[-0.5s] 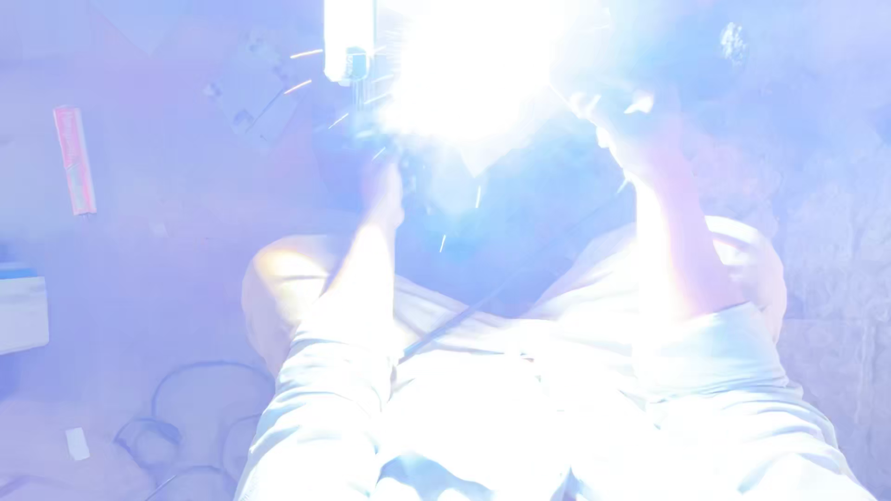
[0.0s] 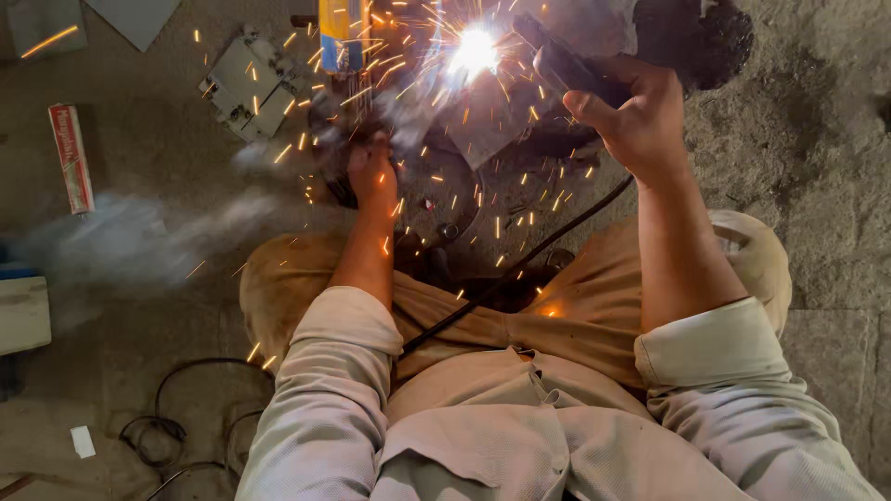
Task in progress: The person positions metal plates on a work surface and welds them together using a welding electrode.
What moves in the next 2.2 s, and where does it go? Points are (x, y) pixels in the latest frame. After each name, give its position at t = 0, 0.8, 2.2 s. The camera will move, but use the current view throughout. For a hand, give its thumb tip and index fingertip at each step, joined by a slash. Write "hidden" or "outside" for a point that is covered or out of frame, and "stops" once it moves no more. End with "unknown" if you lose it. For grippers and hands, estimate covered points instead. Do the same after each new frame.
right hand: (572, 98)/(575, 69) (562, 105)/(582, 62) (555, 111)/(571, 69)

